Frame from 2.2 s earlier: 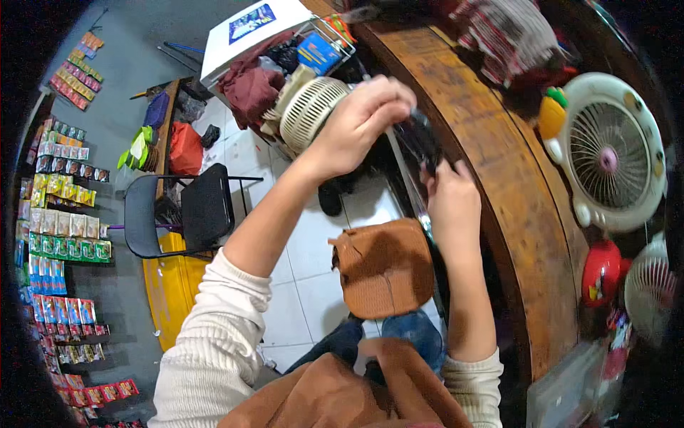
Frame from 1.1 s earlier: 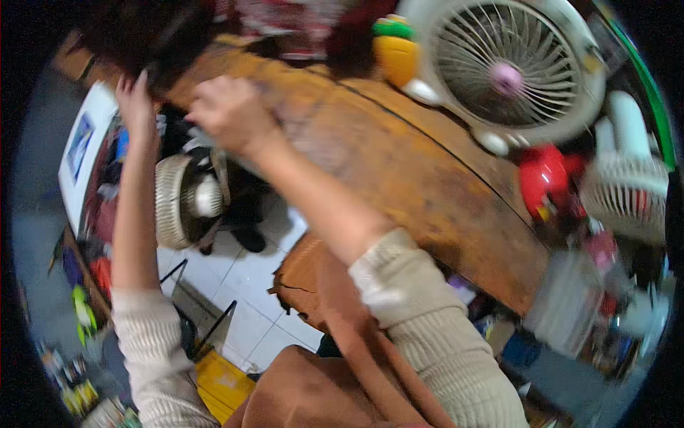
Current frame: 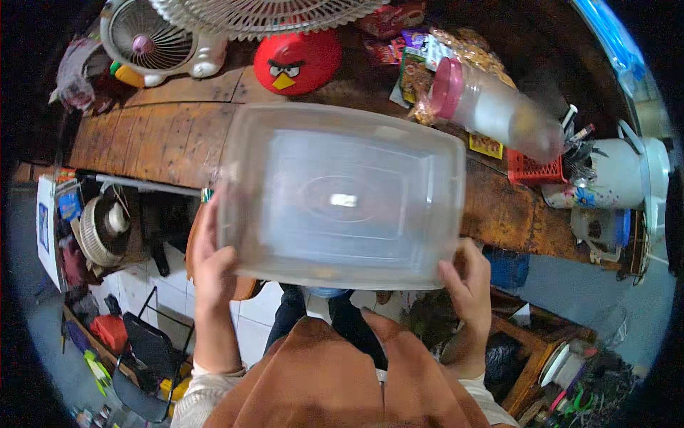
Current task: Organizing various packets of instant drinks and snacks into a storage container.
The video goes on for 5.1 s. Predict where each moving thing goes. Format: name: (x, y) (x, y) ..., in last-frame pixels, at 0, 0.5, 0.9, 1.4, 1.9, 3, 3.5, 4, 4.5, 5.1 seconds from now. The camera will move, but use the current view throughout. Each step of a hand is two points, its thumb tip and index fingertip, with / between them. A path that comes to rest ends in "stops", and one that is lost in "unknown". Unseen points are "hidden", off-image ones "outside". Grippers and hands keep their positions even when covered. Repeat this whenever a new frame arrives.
clear rectangular plastic box: (342, 197) (194, 260) (212, 266) stops
clear plastic jar: (500, 113) (497, 138) (421, 240) (314, 280) (330, 278) (417, 163) stops
pink jar lid: (446, 88) (488, 111) (526, 195) (313, 262) (261, 258) (295, 143) stops
small peanut packet: hidden hidden hidden hidden hidden (463, 55) (506, 66) (400, 109) (394, 191) (394, 191)
small peanut packet: hidden hidden hidden hidden hidden hidden hidden hidden (447, 85) (496, 149)
small peanut packet: hidden hidden hidden hidden hidden hidden hidden hidden (443, 45) (508, 82)
left hand: (235, 256)/(226, 188) (187, 341)/(157, 309) (227, 312)/(206, 312) (247, 321)/(200, 289) (265, 253)/(239, 212) (437, 111)/(429, 87) (501, 203)/(503, 180) (457, 93)/(416, 45) (473, 110)/(477, 88) (478, 118)/(485, 112)
right hand: (446, 257)/(457, 244) (483, 162)/(526, 125) (426, 238)/(472, 170) (319, 299)/(320, 239) (334, 278)/(364, 240) (473, 70)/(477, 49) (516, 75)/(516, 64) (519, 56)/(450, 38) (440, 58)/(445, 31) (518, 75)/(502, 66)

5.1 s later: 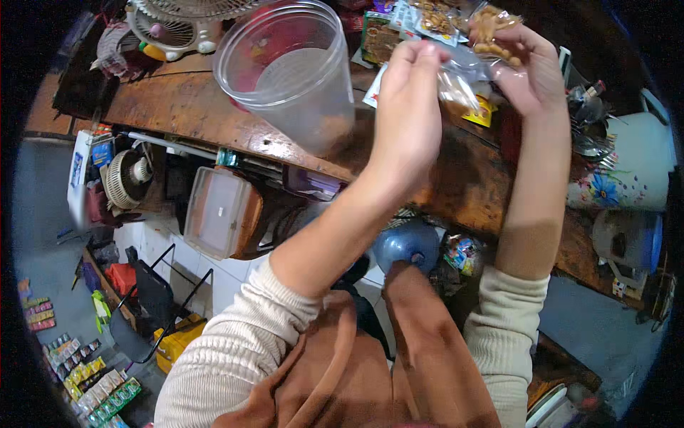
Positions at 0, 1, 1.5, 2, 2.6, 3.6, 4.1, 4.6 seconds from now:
small peanut packet: hidden hidden hidden (444, 13) outside hidden hidden hidden
small peanut packet: hidden hidden (483, 44) (497, 39) outside hidden hidden hidden
small peanut packet: hidden hidden hidden hidden hidden (470, 18) (511, 22) hidden
left hand: (421, 51)/(439, 49) (343, 40)/outside (436, 131)/(431, 103) (455, 39)/(454, 19) (286, 8)/outside (441, 5)/outside outside outside
right hand: (503, 24)/(483, 17) outside (464, 49)/(486, 33) (504, 35)/(515, 33) outside (458, 22)/(476, 16) (510, 19)/(507, 23) outside

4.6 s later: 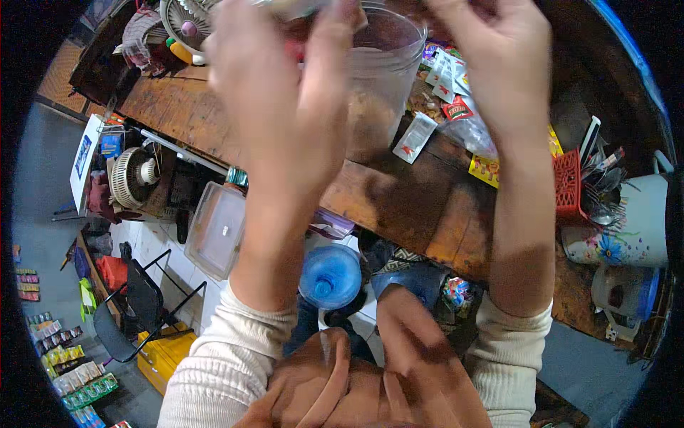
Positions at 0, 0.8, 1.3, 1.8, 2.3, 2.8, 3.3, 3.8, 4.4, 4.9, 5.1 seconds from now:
clear plastic jar: (376, 91) (376, 91) (376, 91) (376, 91) (376, 91) (376, 91) (376, 91) (376, 91) (376, 91) (376, 91) (357, 127)
small peanut packet: hidden (516, 91) (514, 94) (516, 52) hidden hidden hidden hidden hidden hidden hidden
small peanut packet: hidden hidden hidden hidden hidden hidden (504, 90) (513, 83) (545, 80) hidden hidden
left hand: (351, 8)/outside (508, 68)/(507, 41) (493, 41)/(498, 30) (481, 154)/(446, 98) outside (451, 92)/(463, 87) (501, 77)/(495, 55) (501, 66)/(493, 54) (535, 66)/(531, 14) (363, 24)/(380, 5) (384, 61)/(370, 4)
right hand: outside (501, 114)/(509, 91) (514, 97)/(518, 85) (528, 44)/(535, 24) (412, 23)/(408, 39) (490, 59)/(500, 43) (505, 98)/(507, 81) (509, 93)/(521, 80) (577, 51)/(553, 40) outside/(414, 35) (343, 32)/(426, 59)

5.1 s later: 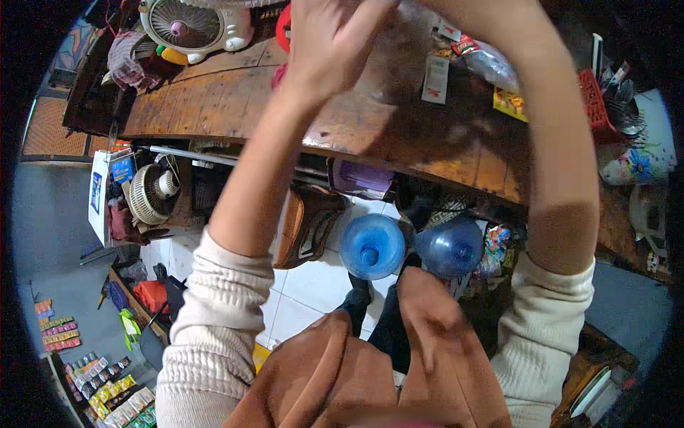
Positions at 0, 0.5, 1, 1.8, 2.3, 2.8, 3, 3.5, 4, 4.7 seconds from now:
clear plastic jar: (393, 53) (487, 37) (479, 51) (396, 54) (356, 43) stops
left hand: outside (460, 79)/outside (447, 112)/(418, 26) (422, 103)/(335, 27) (511, 111)/(510, 90) (518, 29)/(506, 14) (513, 20)/outside outside outside (497, 7)/outside
right hand: outside (511, 57)/(511, 30) (491, 56)/(551, 15) (363, 65)/outside (551, 76)/(548, 71) (530, 31)/(532, 29) (513, 30)/(519, 34) outside outside (497, 6)/(504, 7)

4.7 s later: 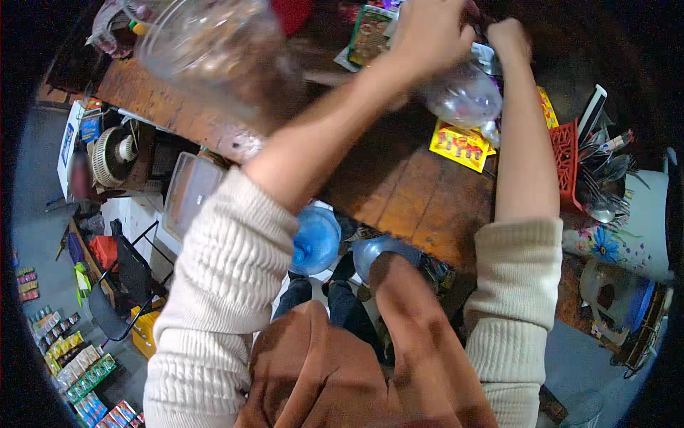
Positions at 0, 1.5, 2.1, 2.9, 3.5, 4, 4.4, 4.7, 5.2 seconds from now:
small peanut packet: hidden hidden hidden hidden hidden hidden (410, 85) (91, 82) hidden
left hand: (469, 23)/(466, 6) (250, 147)/(277, 107) (171, 12)/(167, 14) (151, 15)/(137, 5) (450, 11)/(454, 4) outside (398, 72)/(403, 48) unknown
right hand: (485, 23)/(495, 27) (476, 32)/(477, 25) outside outside (490, 46)/(495, 46) (501, 49)/(507, 48) (486, 40)/(498, 43) outside outside

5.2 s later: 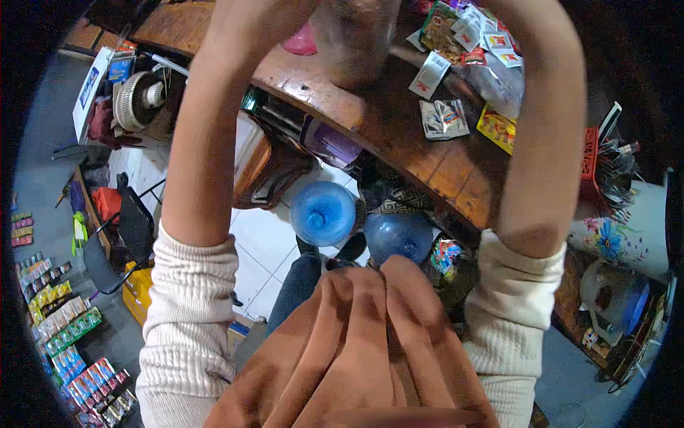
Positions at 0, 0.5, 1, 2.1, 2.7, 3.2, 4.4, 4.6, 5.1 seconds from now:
clear plastic jar: (355, 41) (348, 38) outside outside (369, 12) (363, 3) (280, 183) (273, 192) (300, 189)
pink jar lid: (300, 41) (300, 41) (300, 41) (300, 41) (300, 41) (300, 41) (244, 165) (244, 181) (273, 169)
small peanut packet: hidden hidden (531, 44) outside hidden hidden hidden hidden hidden
left hand: outside outside (385, 9)/outside (404, 57)/outside (389, 73)/(323, 13) (363, 75)/(296, 23) (268, 214)/(245, 167) (259, 216)/(242, 169) (282, 225)/(269, 169)
right hand: outside (459, 64)/(445, 45) (522, 37)/(542, 33) outside (362, 11)/outside outside (258, 202)/(236, 133) (249, 211)/(234, 153) (269, 198)/(273, 128)

